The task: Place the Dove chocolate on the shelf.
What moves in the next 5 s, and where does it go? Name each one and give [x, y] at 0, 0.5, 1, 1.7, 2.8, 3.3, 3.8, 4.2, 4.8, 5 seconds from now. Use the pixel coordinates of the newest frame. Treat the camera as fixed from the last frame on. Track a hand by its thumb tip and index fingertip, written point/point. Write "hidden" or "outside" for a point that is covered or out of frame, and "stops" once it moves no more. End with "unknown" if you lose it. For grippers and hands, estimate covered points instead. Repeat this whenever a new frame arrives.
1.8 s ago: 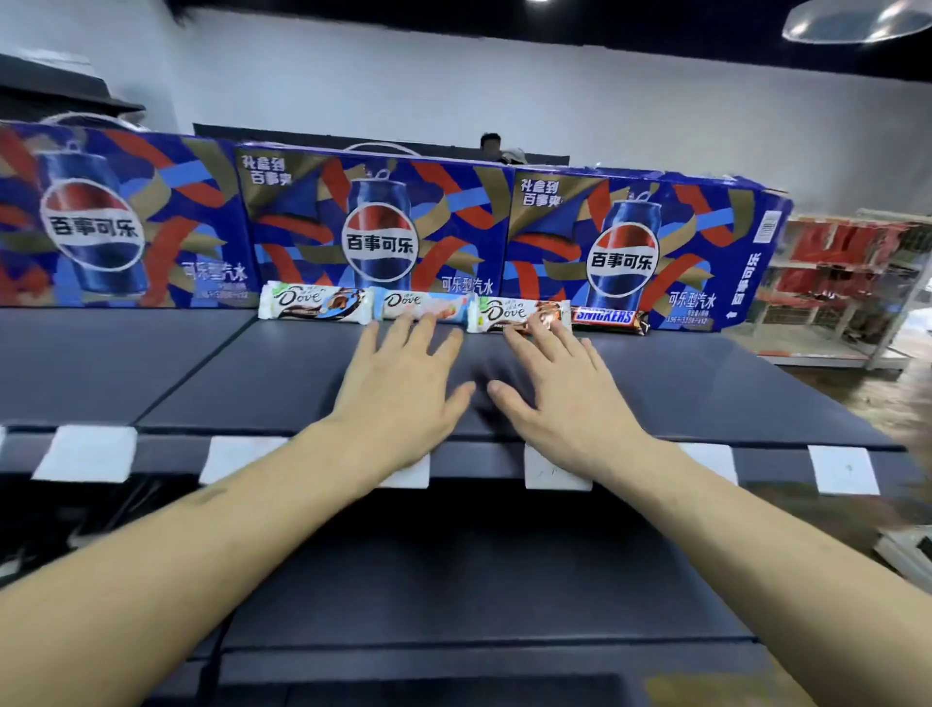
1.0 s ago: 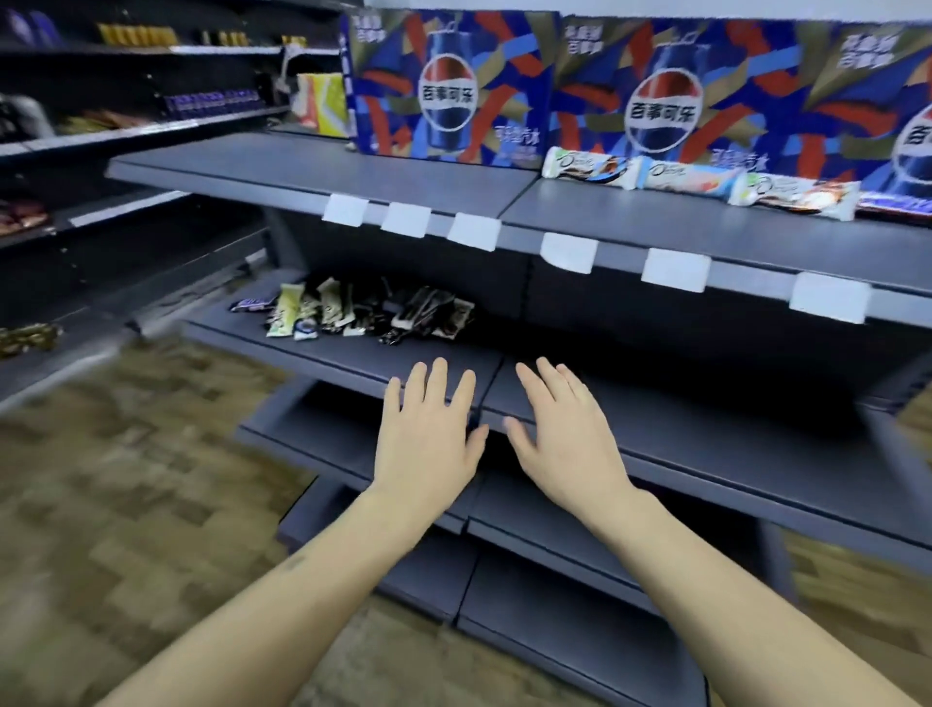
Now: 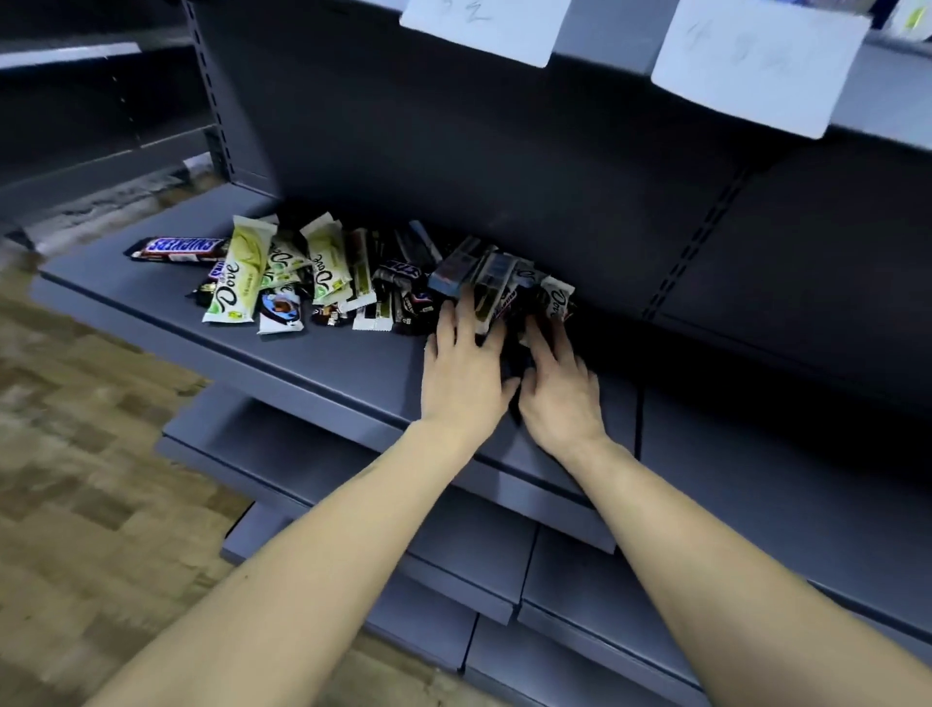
white and orange Dove bar: [552, 309] [583, 392] [622, 441] [651, 452] outside hidden hidden outside outside outside
white and blue Dove bar: [492, 292] [512, 331] [531, 408] [569, 447] outside hidden outside outside outside outside
left hand: [514, 375]/[499, 315] [510, 416]/[506, 370] [510, 454]/[510, 399] [522, 434]/[559, 389] outside unknown
right hand: [530, 371]/[530, 315] [582, 437]/[602, 395] [612, 483]/[645, 435] [661, 501]/[683, 447] outside unknown

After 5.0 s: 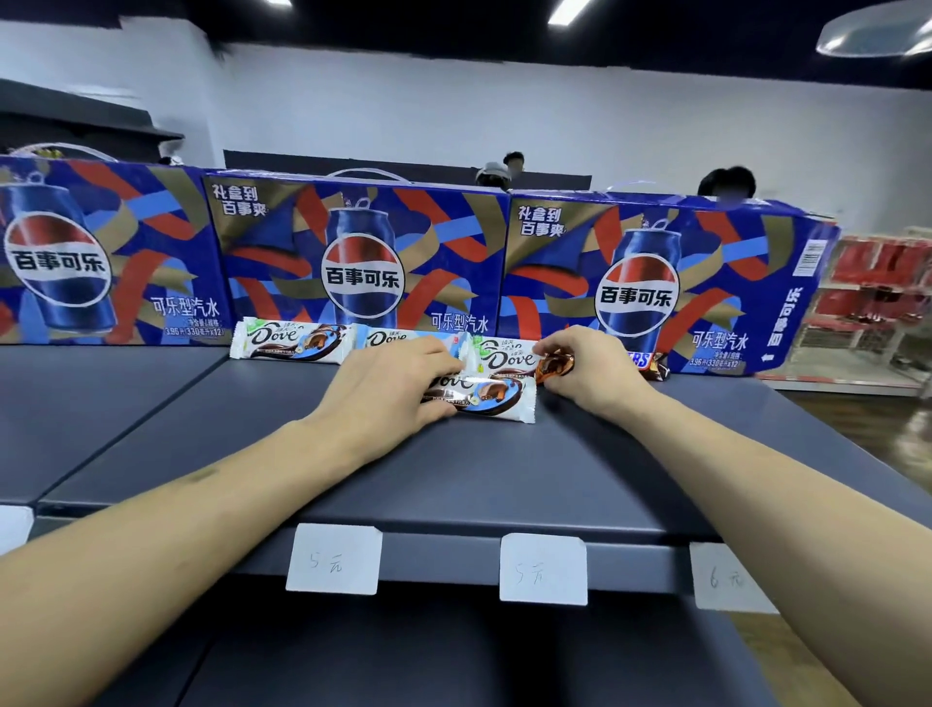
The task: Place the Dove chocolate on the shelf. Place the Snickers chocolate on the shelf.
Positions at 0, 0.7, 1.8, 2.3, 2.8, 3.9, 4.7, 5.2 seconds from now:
white and blue Dove bar: [476, 395] [434, 391] [323, 349] [297, 347] stops
Snickers bar: [158, 559] [158, 559] [158, 559] [158, 559] [158, 559] [158, 559] [164, 597] [153, 649]
Snickers bar: [88, 573] [88, 573] [88, 573] [88, 573] [88, 573] [88, 573] [82, 586] [35, 656]
left hand: [459, 400]/[462, 362] [405, 398]/[415, 360] [269, 358]/[282, 328] [262, 388]/[264, 355] [91, 666]/[100, 523] outside [51, 656]/[69, 611] [40, 688]/[60, 677]
right hand: [549, 379]/[536, 351] [515, 367]/[518, 332] [336, 381]/[339, 358] [296, 399]/[323, 360] [152, 655]/[213, 529] outside/[83, 657] [105, 649]/[134, 611] [137, 692]/[140, 621]

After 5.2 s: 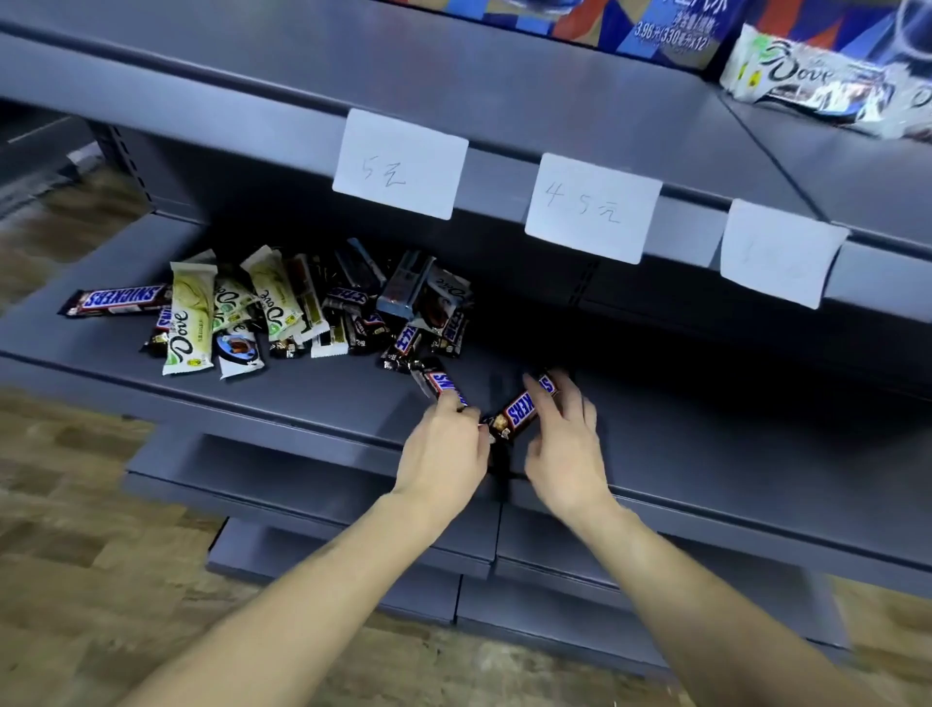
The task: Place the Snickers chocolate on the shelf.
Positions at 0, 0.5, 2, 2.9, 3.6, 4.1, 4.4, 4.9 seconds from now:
Snickers bar: [526, 405] [541, 419] [547, 412] outside outside outside outside outside
Snickers bar: [444, 389] [471, 429] [441, 438] outside hidden outside outside outside
left hand: [482, 418]/[476, 411] [432, 421]/[457, 389] [418, 443]/[428, 413] outside/[788, 628] outside outside outside outside
right hand: [544, 438]/[528, 380] [546, 431]/[566, 402] [561, 423]/[569, 399] [924, 594]/outside outside outside outside outside

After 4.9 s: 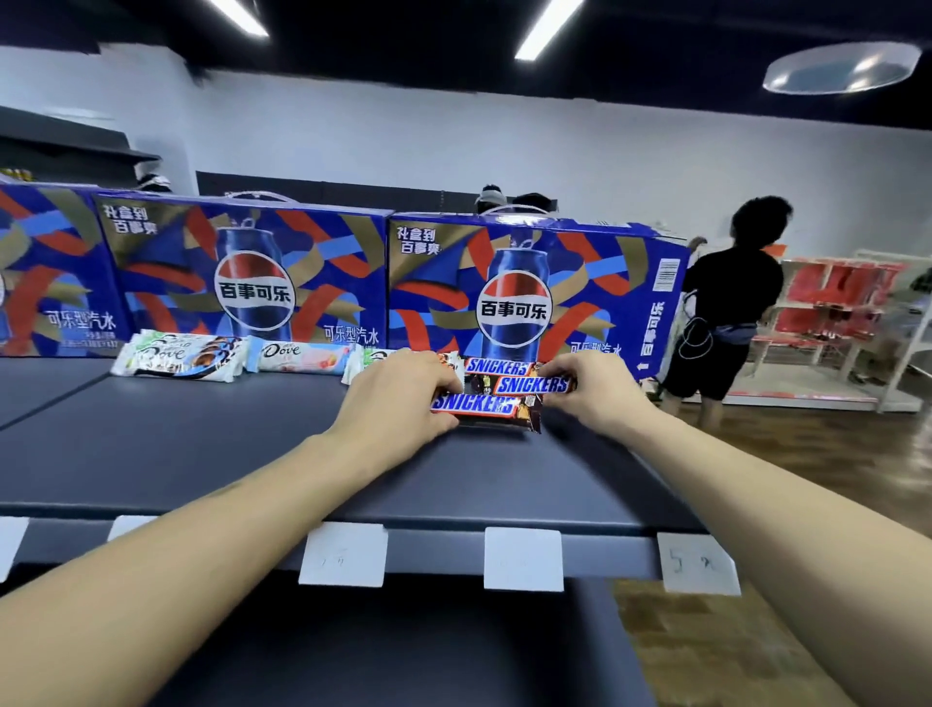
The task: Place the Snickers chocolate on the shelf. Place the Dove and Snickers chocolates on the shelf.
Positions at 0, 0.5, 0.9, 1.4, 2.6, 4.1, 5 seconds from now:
Snickers bar: [524, 385] [501, 374] [512, 374] [512, 374] [512, 374] hidden hidden
Snickers bar: [481, 407] [478, 396] [515, 390] [508, 385] stops
left hand: [461, 413]/[463, 383] [459, 405]/[460, 375] [506, 401]/[501, 371] [496, 392]/[495, 362] [177, 695]/[161, 553] outside outside
right hand: [542, 399]/[541, 375] [520, 387]/[515, 361] [564, 350]/[555, 344] [551, 362]/[540, 350] [201, 697]/[286, 547] outside outside

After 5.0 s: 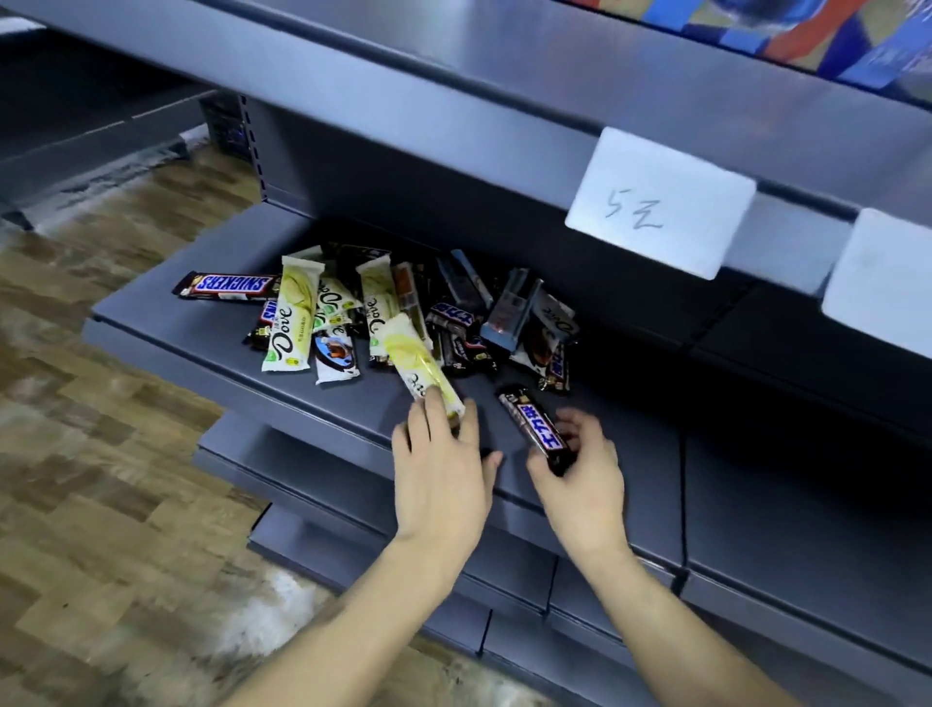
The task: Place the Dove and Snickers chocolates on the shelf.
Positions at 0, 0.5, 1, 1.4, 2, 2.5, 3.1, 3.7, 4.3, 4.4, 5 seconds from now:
small Snickers bar: [534, 426] [601, 462] [633, 467] [611, 482] [638, 481] [666, 511] outside hidden hidden hidden outside
yellow Dove bar: [421, 367] [477, 428] [497, 458] [507, 462] [537, 467] [556, 498] [758, 691] outside hidden hidden outside
left hand: [491, 453]/[459, 404] [544, 511]/[521, 451] [548, 511]/[540, 436] [472, 467]/[489, 407] [546, 471]/[544, 420] [552, 521]/[542, 479] outside/[765, 657] unknown
right hand: [535, 452]/[553, 413] [639, 462]/[621, 451] [621, 481]/[647, 463] [637, 503]/[591, 447] [646, 500]/[654, 470] [671, 534]/[676, 499] outside unknown

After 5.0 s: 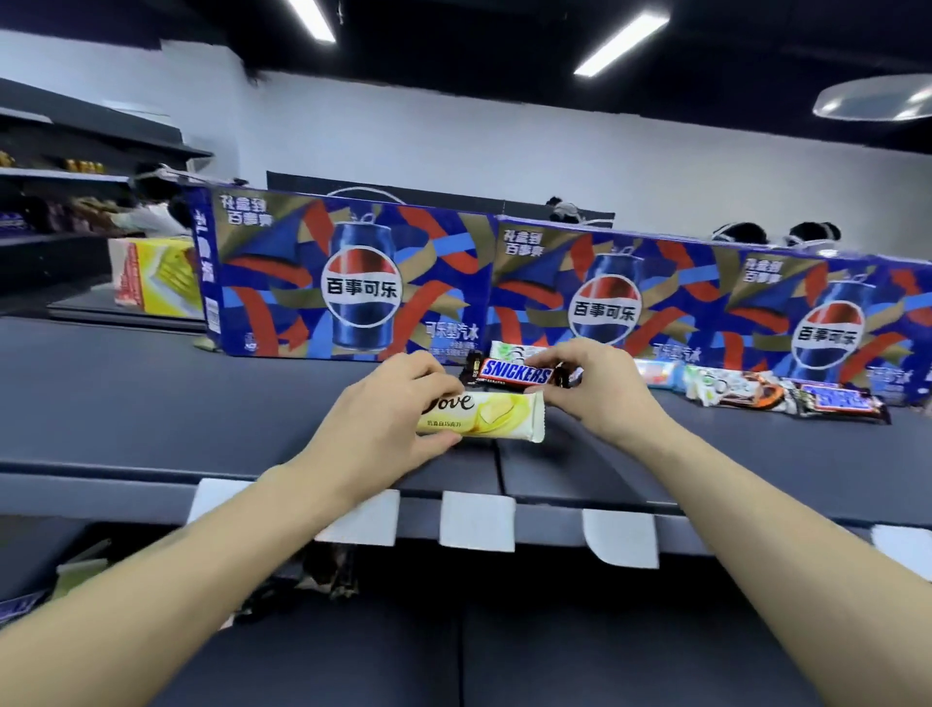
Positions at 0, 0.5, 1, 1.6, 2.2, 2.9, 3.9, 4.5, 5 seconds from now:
small Snickers bar: [515, 373] [399, 354] [387, 354] [391, 352] [385, 356] [385, 356] hidden hidden hidden
yellow Dove bar: [479, 414] [367, 378] [341, 370] [373, 367] [582, 398] [859, 451] outside [912, 401] [927, 399]
left hand: [459, 435]/[465, 390] [354, 398]/[354, 356] [329, 387]/[330, 348] [359, 383]/[361, 348] [571, 416]/[566, 375] [854, 471]/[835, 428] outside [891, 399]/[889, 391] [911, 392]/[909, 379]
right hand: [530, 393]/[528, 364] [404, 371]/[404, 348] [395, 360]/[400, 349] [419, 350]/[426, 340] [635, 389]/[630, 392] [931, 459]/[909, 436] outside outside outside

